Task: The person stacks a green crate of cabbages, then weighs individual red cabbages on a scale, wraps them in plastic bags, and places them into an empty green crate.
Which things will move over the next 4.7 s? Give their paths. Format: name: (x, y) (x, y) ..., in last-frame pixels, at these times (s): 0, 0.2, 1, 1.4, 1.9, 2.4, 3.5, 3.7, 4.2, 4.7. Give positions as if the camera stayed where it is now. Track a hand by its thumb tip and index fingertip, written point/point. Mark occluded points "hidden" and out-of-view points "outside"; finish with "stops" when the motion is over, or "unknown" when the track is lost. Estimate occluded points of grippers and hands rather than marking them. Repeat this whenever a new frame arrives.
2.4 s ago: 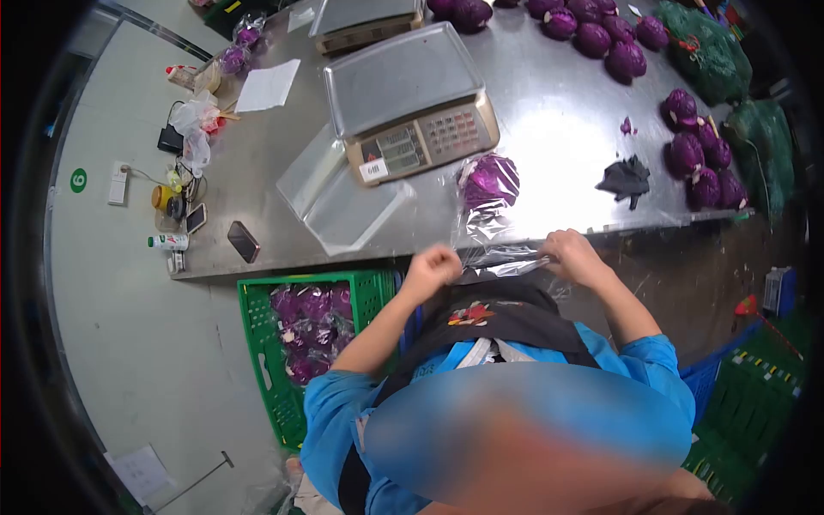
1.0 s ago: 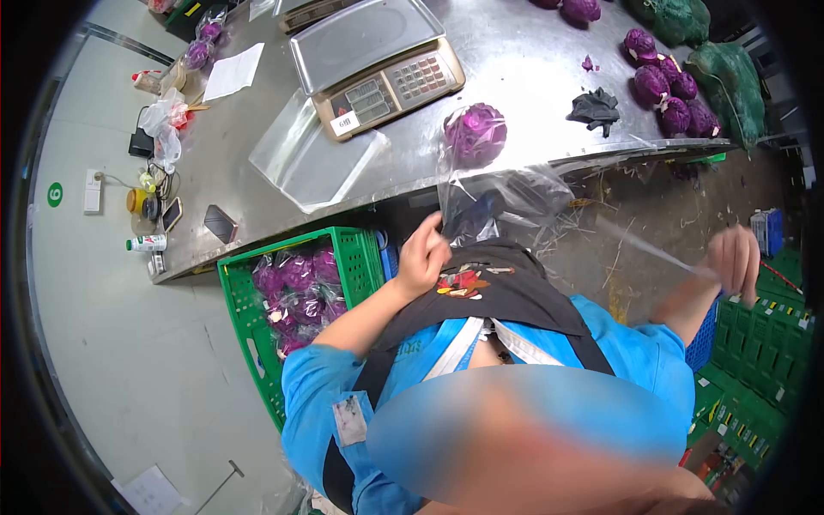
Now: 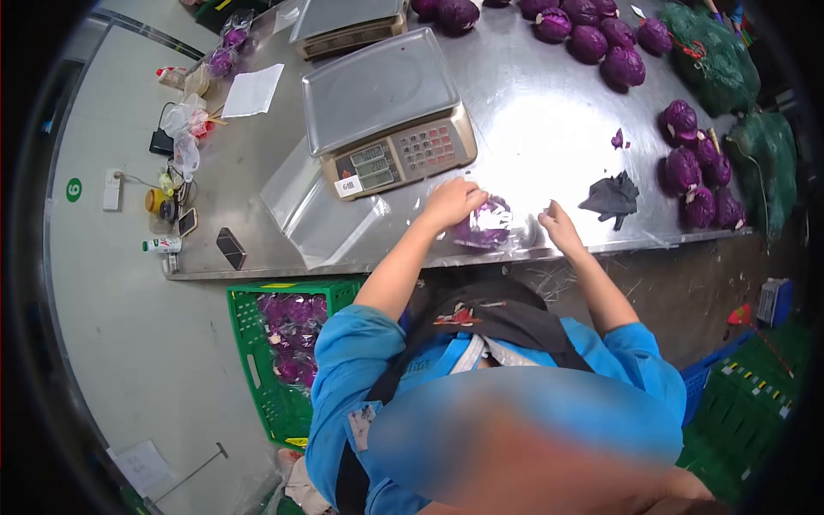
red cabbage: (483, 220) (477, 223) (296, 400) stops
clear plastic bag: (491, 224) (476, 225) (295, 402) stops
red cabbage: (681, 170) (681, 170) (681, 170) (681, 170) (681, 170) (668, 152) (443, 197) (443, 197) (443, 197) (461, 205)
clear plastic bag: hidden hidden hidden hidden (346, 224) (350, 223) (354, 210) (362, 217) (422, 261) (458, 210)
left hand: (486, 196)/(478, 192) (463, 186)/(471, 189) (285, 421)/(292, 409) (257, 389)/(251, 393) (355, 221)/(347, 213) (342, 210)/(337, 208) (328, 230)/(309, 216) (401, 285)/(394, 263) (404, 236)/(399, 233) (423, 191)/(431, 184)
right hand: (534, 215)/(542, 202) (484, 230)/(491, 193) (356, 340)/(354, 320) (370, 331)/(368, 314) (522, 219)/(532, 196) (655, 153)/(669, 143) (405, 202)/(418, 203) (353, 180)/(362, 180) (450, 247)/(452, 249) (488, 186)/(482, 174)

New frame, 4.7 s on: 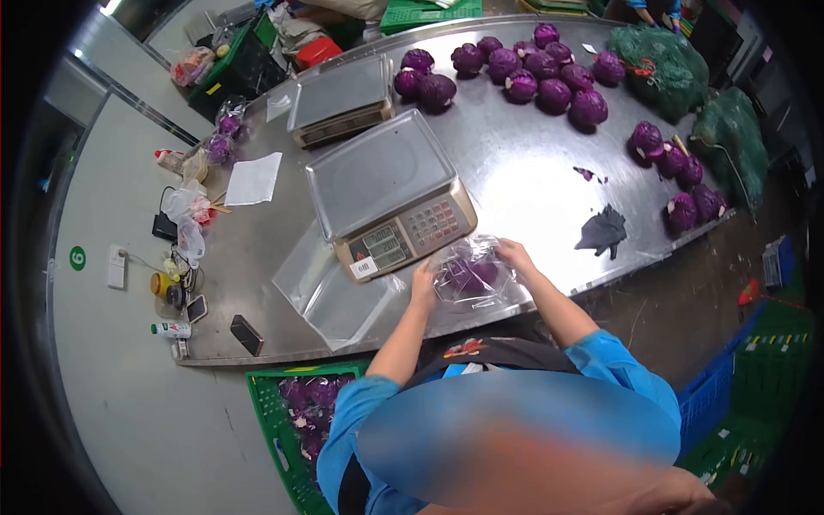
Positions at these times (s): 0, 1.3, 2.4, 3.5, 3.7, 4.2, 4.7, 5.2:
red cabbage: (472, 269) (486, 308) (486, 308) (472, 283) (388, 369) (346, 481) hidden hidden
clear plastic bag: (471, 274) (505, 357) (504, 363) (475, 287) (386, 368) (348, 479) hidden hidden
left hand: (437, 263)/(442, 255) (468, 396)/(476, 388) (438, 383)/(429, 369) (448, 277)/(454, 274) (367, 369)/(373, 340) (347, 487)/(351, 487) (369, 317)/(362, 312) (355, 301)/(350, 301)
right hand: (493, 247)/(486, 238) (473, 416)/(477, 407) (615, 354)/(619, 330) (484, 276)/(479, 266) (441, 381)/(416, 348) (404, 391)/(398, 372) (431, 345)/(421, 329) (579, 101)/(607, 100)

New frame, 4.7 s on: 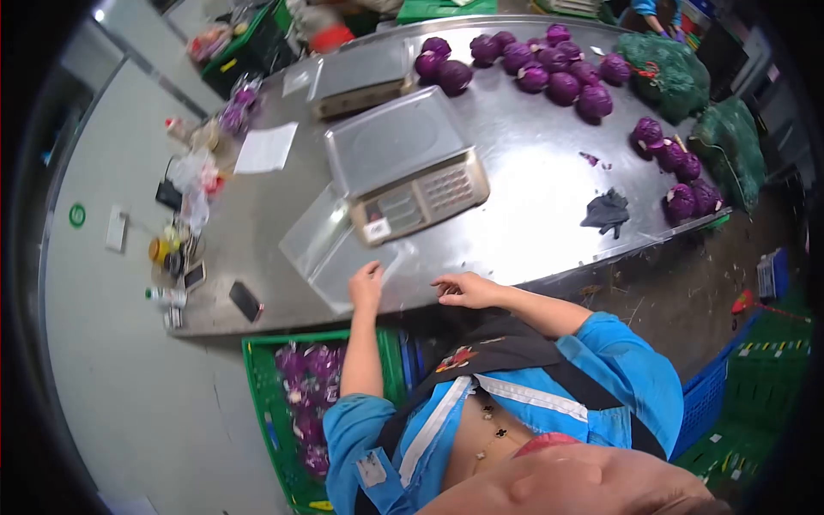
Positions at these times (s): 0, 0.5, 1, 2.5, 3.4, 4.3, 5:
red cabbage: (594, 103) (594, 99) (563, 108) (419, 101) (458, 165) (500, 257) (500, 257)
clear plastic bag: (380, 268) (378, 270) (380, 267) (475, 166) (446, 168) (509, 290) (519, 311)
left hand: (381, 276)/(374, 271) (364, 265)/(359, 265) (358, 261)/(354, 263) (439, 193)/(445, 202) (421, 152)/(424, 148) (483, 334)/(473, 321) (500, 351)/(509, 351)
right hand: (446, 299)/(437, 284) (587, 92)/(613, 93) (573, 98)/(564, 98) (490, 132)/(482, 157) (470, 134)/(462, 135) (548, 347)/(548, 344) (512, 365)/(514, 359)

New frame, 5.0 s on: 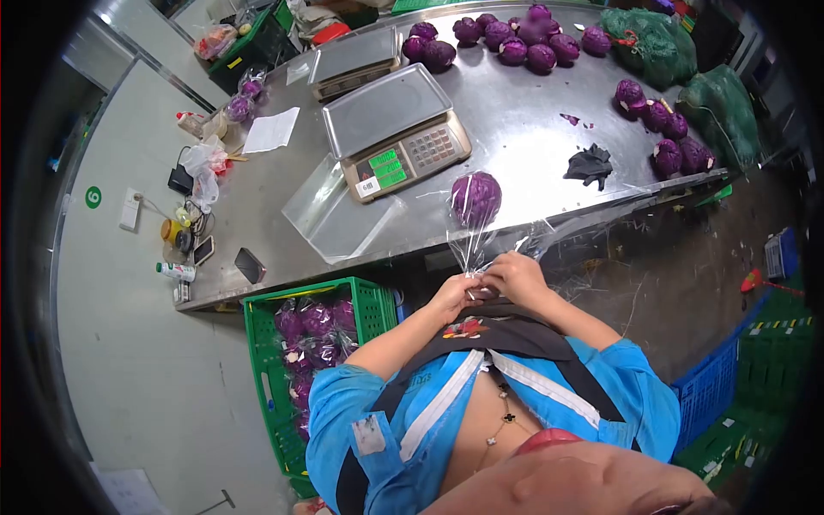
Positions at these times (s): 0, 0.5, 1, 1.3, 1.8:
clear plastic bag: (492, 236) (500, 232) (500, 232) (488, 238) (471, 200)
left hand: (478, 281)/(487, 281) (483, 273)/(488, 269) (484, 271)/(490, 268) (444, 290)/(447, 270) (438, 200)/(441, 202)
right hand: (487, 288)/(489, 282) (499, 300)/(499, 294) (504, 301)/(503, 291) (657, 245)/(658, 254) (512, 192)/(503, 203)

